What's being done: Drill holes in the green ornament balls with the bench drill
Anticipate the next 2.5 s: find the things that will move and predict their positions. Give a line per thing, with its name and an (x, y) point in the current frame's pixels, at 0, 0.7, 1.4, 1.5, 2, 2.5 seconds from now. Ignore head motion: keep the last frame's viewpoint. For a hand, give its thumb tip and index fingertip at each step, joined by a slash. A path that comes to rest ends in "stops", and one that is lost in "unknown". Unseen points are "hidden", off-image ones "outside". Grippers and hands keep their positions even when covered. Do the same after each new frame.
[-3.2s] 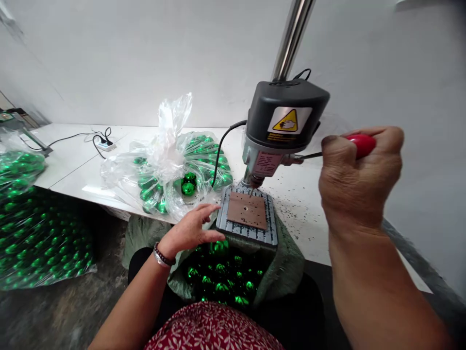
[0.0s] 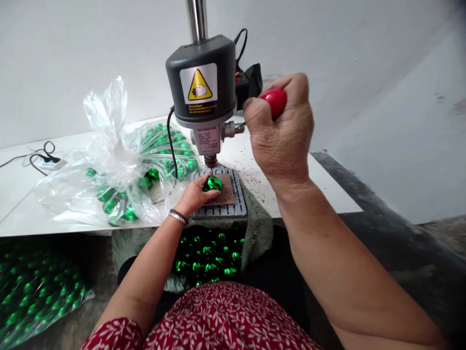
drill feed lever with red knob: (274, 102) (276, 113) (275, 124) (274, 124) (270, 143) (263, 161)
right hand: (249, 102)/(262, 103) (248, 113)/(264, 112) (255, 123)/(264, 124) (255, 124)/(264, 125) (254, 138)/(262, 140) (248, 154)/(256, 155)

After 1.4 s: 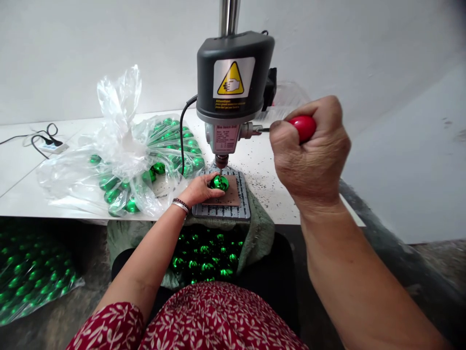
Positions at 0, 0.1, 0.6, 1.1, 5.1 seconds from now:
drill feed lever with red knob: (301, 127) (301, 128) (293, 146) (281, 165) hidden
left hand: (223, 193)/(220, 175) (223, 193)/(221, 176) (224, 194)/(221, 176) (224, 194)/(222, 178) (150, 180)/(162, 171)
right hand: (279, 124)/(289, 126) (280, 125)/(289, 127) (277, 139)/(284, 143) (266, 156)/(273, 158) unknown

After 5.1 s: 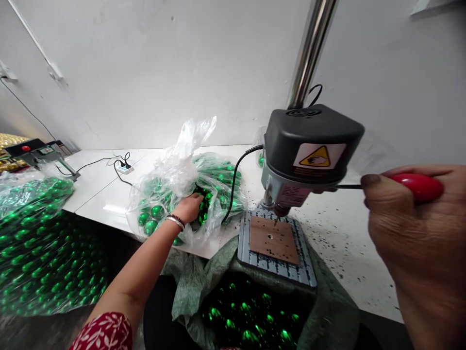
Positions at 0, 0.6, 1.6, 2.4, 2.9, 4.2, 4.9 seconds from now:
drill feed lever with red knob: hidden (414, 187) (408, 183) (410, 181) (419, 200) (415, 212) (419, 182)
green ornament ball: (199, 201) (219, 215) (269, 230) (267, 227) (272, 231) (272, 232) hidden
left hand: (198, 211)/(208, 203) (225, 223)/(219, 205) (277, 238)/(264, 219) (276, 239)/(265, 217) (280, 243)/(268, 217) (281, 244)/(274, 226) (202, 212)/(202, 211)

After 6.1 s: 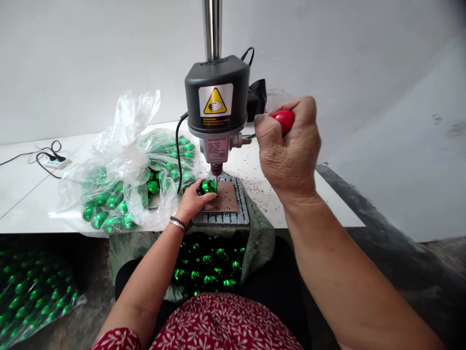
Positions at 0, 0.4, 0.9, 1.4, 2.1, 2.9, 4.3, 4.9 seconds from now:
drill feed lever with red knob: (282, 121) (283, 122) (284, 122) (284, 123) (283, 141) (274, 168) (286, 123) (283, 122)
green ornament ball: (208, 188) (214, 190) (212, 187) (215, 189) (216, 191) (218, 192) hidden hidden
green ornament ball: hidden hidden hidden hidden hidden hidden (161, 180) (176, 186)
left hand: (215, 195)/(207, 180) (217, 201)/(215, 181) (216, 190)/(212, 178) (219, 197)/(217, 181) unknown
right hand: (261, 116)/(271, 121) (263, 116)/(271, 119) (260, 118)/(274, 120) (259, 120)/(275, 122) (265, 135)/(273, 138) (259, 161)/(265, 163) (262, 121)/(275, 118) (261, 121)/(273, 121)

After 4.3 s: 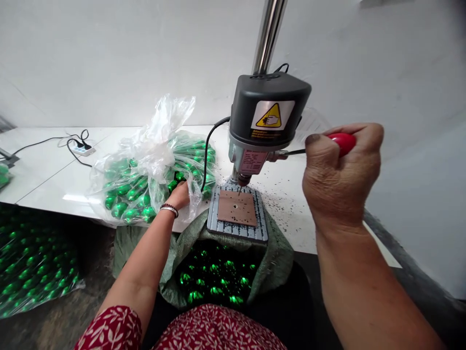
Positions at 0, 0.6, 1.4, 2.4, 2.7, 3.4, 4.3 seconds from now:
drill feed lever with red knob: (341, 144) (338, 143) (336, 142) (337, 153) (337, 152) (338, 151) (328, 173)
green ornament ball: (181, 180) (201, 190) (230, 198) (237, 200) (234, 197) (238, 200) hidden
left hand: (195, 193)/(198, 186) (203, 192)/(200, 178) (234, 206)/(229, 189) (241, 207)/(235, 192) (238, 201)/(235, 192) (240, 209)/(235, 190) unknown
right hand: (312, 139)/(327, 137) (311, 138)/(324, 140) (310, 136)/(320, 139) (312, 144)/(321, 146) (309, 145)/(323, 148) (305, 145)/(323, 147) (307, 165)/(314, 168)

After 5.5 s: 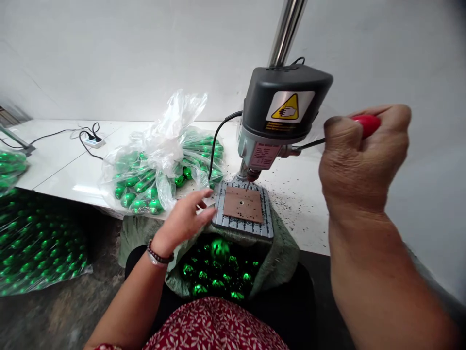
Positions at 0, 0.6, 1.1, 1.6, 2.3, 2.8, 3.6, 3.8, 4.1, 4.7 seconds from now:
drill feed lever with red knob: (365, 124) (371, 124) (367, 124) (361, 129) (361, 130) (361, 132) (346, 172) (335, 182) (330, 187) (363, 122)
green ornament ball: hidden hidden (191, 182) (217, 196) (234, 194) (243, 197) (243, 198) (243, 197) (243, 198) (240, 204)
left hand: (213, 210)/(214, 193) (214, 191)/(212, 189) (192, 183)/(193, 177) (214, 194)/(211, 183) (241, 196)/(235, 185) (247, 206)/(243, 188) (247, 207)/(242, 187) (247, 207)/(242, 188) (248, 207)/(243, 189) (245, 213)/(242, 197)
right hand: (333, 121)/(344, 123) (347, 119)/(366, 125) (339, 116)/(352, 123) (327, 125)/(343, 127) (332, 124)/(342, 128) (327, 125)/(346, 130) (326, 163)/(332, 168) (316, 171)/(320, 176) (314, 175)/(316, 178) (335, 114)/(345, 121)

